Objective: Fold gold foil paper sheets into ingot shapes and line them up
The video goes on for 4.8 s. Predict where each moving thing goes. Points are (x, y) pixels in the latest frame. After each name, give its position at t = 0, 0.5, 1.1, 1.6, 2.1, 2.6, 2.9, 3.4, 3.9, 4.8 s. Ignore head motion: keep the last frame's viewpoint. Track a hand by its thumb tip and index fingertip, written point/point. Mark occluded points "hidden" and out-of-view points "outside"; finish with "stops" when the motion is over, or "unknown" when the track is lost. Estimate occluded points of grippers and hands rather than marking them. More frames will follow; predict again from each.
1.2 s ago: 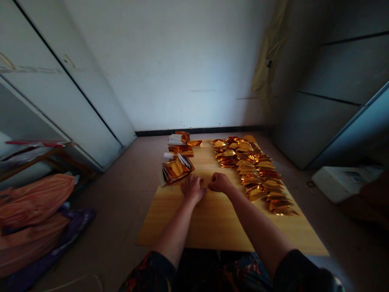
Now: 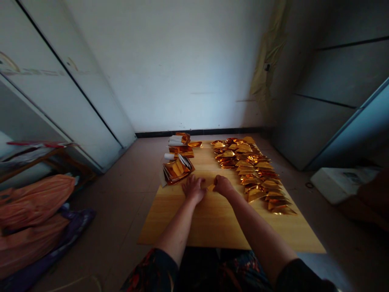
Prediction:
folded gold foil ingot: (210, 187) (213, 187) (215, 188) (214, 189) (212, 188) (212, 188) (212, 188) (211, 187) (211, 185) (215, 179)
left hand: (206, 189)/(203, 181) (207, 189)/(210, 183) (209, 190)/(211, 185) (207, 187)/(210, 185) (207, 189)/(208, 182) (207, 191)/(209, 181) (207, 190)/(209, 180) (202, 186)/(203, 184) (201, 185)/(203, 184) (206, 183)/(208, 183)
right hand: (216, 190)/(214, 184) (222, 188)/(218, 187) (221, 190)/(218, 187) (219, 190)/(217, 187) (216, 187)/(215, 189) (217, 185)/(216, 189) (218, 185)/(216, 189) (218, 185)/(216, 189) (219, 186)/(218, 184) (223, 194)/(220, 193)

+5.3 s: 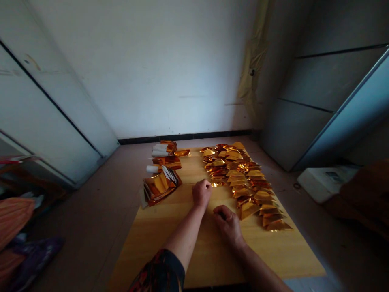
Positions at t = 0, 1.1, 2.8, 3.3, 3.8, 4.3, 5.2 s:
gold foil sheet with white back: (160, 183) (160, 183) (160, 179) (168, 175) (200, 197) (198, 208) (199, 206)
left hand: (208, 185)/(210, 187) (211, 181)/(212, 181) (167, 185)/(168, 185) (173, 185)/(172, 185) (199, 204)/(202, 202) (190, 200)/(191, 186) (202, 222)/(206, 220)
right hand: (217, 215)/(214, 214) (216, 217)/(213, 217) (214, 215)/(212, 215) (215, 216)/(212, 215) (219, 206)/(222, 188) (212, 210)/(207, 204) (214, 221)/(211, 207)

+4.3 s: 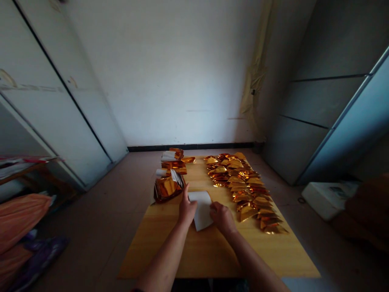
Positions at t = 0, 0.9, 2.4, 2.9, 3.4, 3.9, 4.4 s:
left hand: (194, 202)/(195, 189) (204, 221)/(208, 221) (193, 209)/(195, 200) (193, 210)/(194, 198) (194, 209)/(197, 204) (196, 210)/(198, 202) (197, 211)/(197, 200)
right hand: (214, 213)/(210, 207) (216, 223)/(213, 209) (208, 197)/(209, 199) (208, 197)/(208, 197) (209, 196)/(209, 197) (212, 196)/(212, 199) (209, 198)/(209, 198)

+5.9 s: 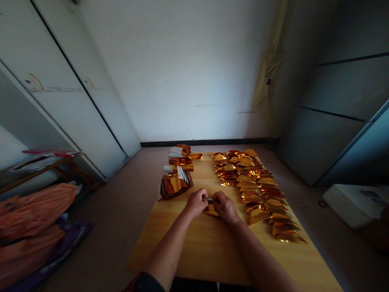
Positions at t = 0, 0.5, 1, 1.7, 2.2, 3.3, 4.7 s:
left hand: (205, 203)/(208, 199) (207, 198)/(206, 190) (207, 199)/(208, 198) (206, 198)/(206, 196) (205, 197)/(205, 198) (203, 199)/(203, 196) (200, 210)/(207, 202)
right hand: (216, 202)/(214, 203) (215, 199)/(216, 199) (217, 197)/(219, 189) (218, 195)/(220, 190) (218, 194)/(221, 190) (217, 197)/(214, 196) (218, 200)/(216, 191)

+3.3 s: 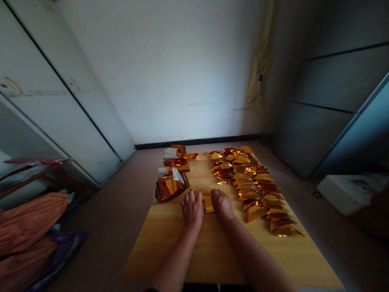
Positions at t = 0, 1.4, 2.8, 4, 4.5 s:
left hand: (200, 200)/(200, 196) (197, 211)/(205, 202) (198, 212)/(204, 202) (198, 210)/(204, 201) (192, 213)/(203, 202)
right hand: (214, 197)/(211, 196) (215, 199)/(213, 190) (220, 210)/(215, 191) (213, 211)/(212, 192) (222, 210)/(214, 191)

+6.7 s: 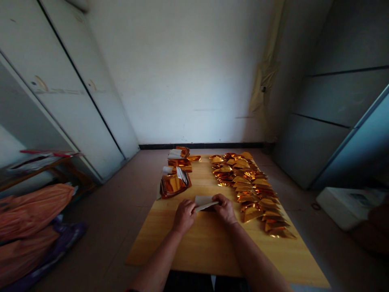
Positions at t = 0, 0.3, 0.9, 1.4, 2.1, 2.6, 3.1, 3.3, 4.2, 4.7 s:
left hand: (192, 210)/(197, 210) (190, 210)/(197, 207) (191, 211)/(200, 202) (196, 216)/(204, 205) (198, 216)/(206, 207) (200, 216)/(206, 209) (197, 214)/(205, 206) (197, 214)/(205, 206) (200, 212)/(203, 206) (199, 206)/(195, 187)
right hand: (215, 205)/(213, 201) (217, 208)/(213, 204) (217, 211)/(209, 202) (221, 214)/(212, 210) (221, 211)/(212, 203) (219, 215)/(212, 212) (217, 215)/(212, 213) (218, 215)/(211, 212) (222, 210)/(218, 202) (215, 212)/(213, 212)

